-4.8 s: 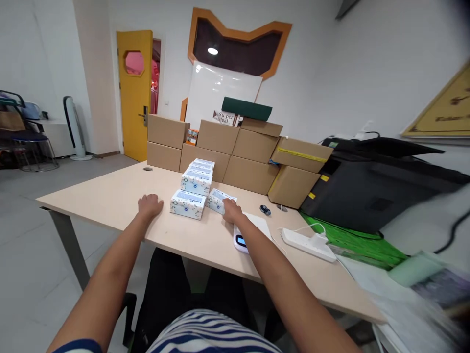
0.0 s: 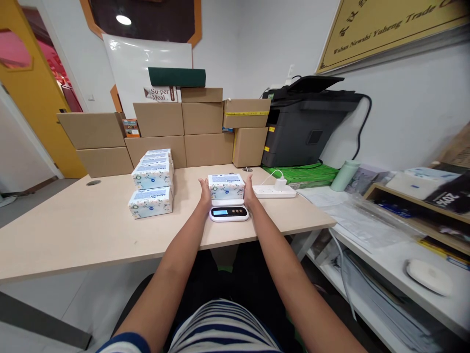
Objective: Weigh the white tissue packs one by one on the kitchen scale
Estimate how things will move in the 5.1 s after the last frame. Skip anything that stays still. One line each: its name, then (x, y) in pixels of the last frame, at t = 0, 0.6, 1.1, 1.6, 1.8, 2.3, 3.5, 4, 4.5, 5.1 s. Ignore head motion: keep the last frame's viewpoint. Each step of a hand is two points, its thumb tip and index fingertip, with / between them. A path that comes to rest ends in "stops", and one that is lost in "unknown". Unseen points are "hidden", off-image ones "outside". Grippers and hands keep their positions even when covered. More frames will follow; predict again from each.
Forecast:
white tissue pack with blue print: (226, 187) (226, 187) (226, 187) (226, 187) (226, 187) (226, 187) (228, 187) (222, 181) (157, 186) (152, 193)
left hand: (197, 178)/(210, 175) (197, 178)/(209, 175) (199, 178)/(211, 174) (196, 178)/(203, 177) (198, 178)/(205, 176) (199, 175)/(208, 173) (202, 175)/(209, 174) (190, 173)/(198, 163) unknown

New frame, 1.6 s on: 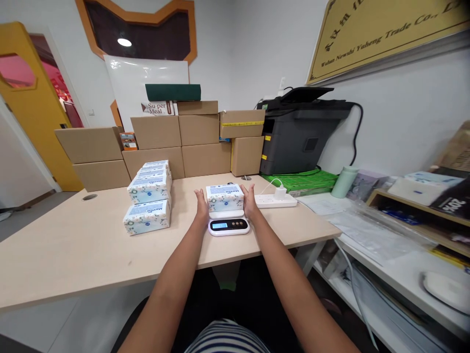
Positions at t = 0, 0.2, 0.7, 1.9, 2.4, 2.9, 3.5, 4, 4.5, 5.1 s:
white tissue pack with blue print: (225, 198) (225, 198) (225, 198) (228, 198) (220, 194) (153, 201) (149, 207) stops
left hand: (194, 190)/(202, 188) (196, 189)/(204, 187) (198, 187)/(206, 184) (201, 186)/(207, 185) (188, 186)/(196, 175) unknown
right hand: (251, 184)/(236, 180) (252, 183)/(235, 181) (253, 183)/(239, 182) (250, 183)/(237, 181) (249, 183)/(233, 173) (157, 212)/(167, 182) (156, 213)/(156, 199) (182, 204)/(183, 182) (229, 193)/(231, 193) (226, 202)/(222, 202)

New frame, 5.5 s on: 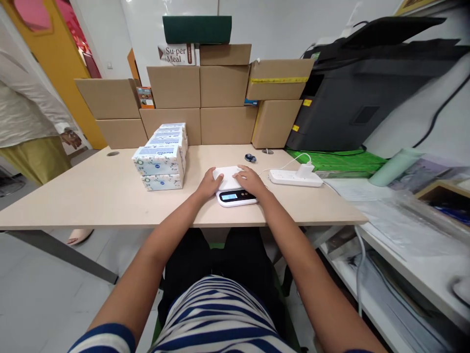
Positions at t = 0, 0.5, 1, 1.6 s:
left hand: (221, 174)/(215, 167) (226, 185)/(222, 173) (174, 145)/(169, 146) (174, 181)/(175, 150)

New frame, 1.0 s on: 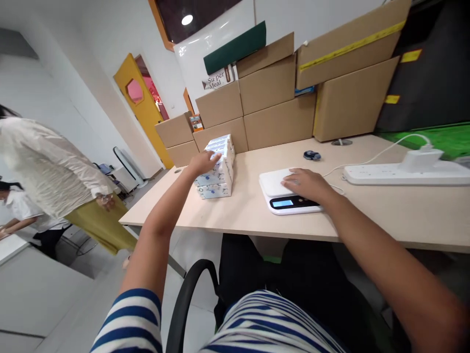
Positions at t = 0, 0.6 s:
left hand: (221, 154)/(218, 155) (224, 186)/(224, 158)

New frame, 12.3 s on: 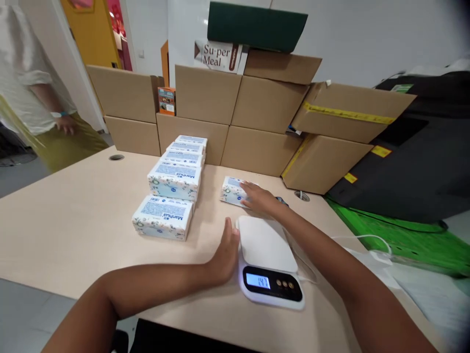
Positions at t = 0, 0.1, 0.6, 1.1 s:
white tissue pack with blue print: (238, 192) (227, 181) (219, 169) (214, 165)
right hand: (243, 201)/(240, 185) (232, 190)/(228, 175) (222, 177)/(218, 164) (219, 174)/(214, 160)

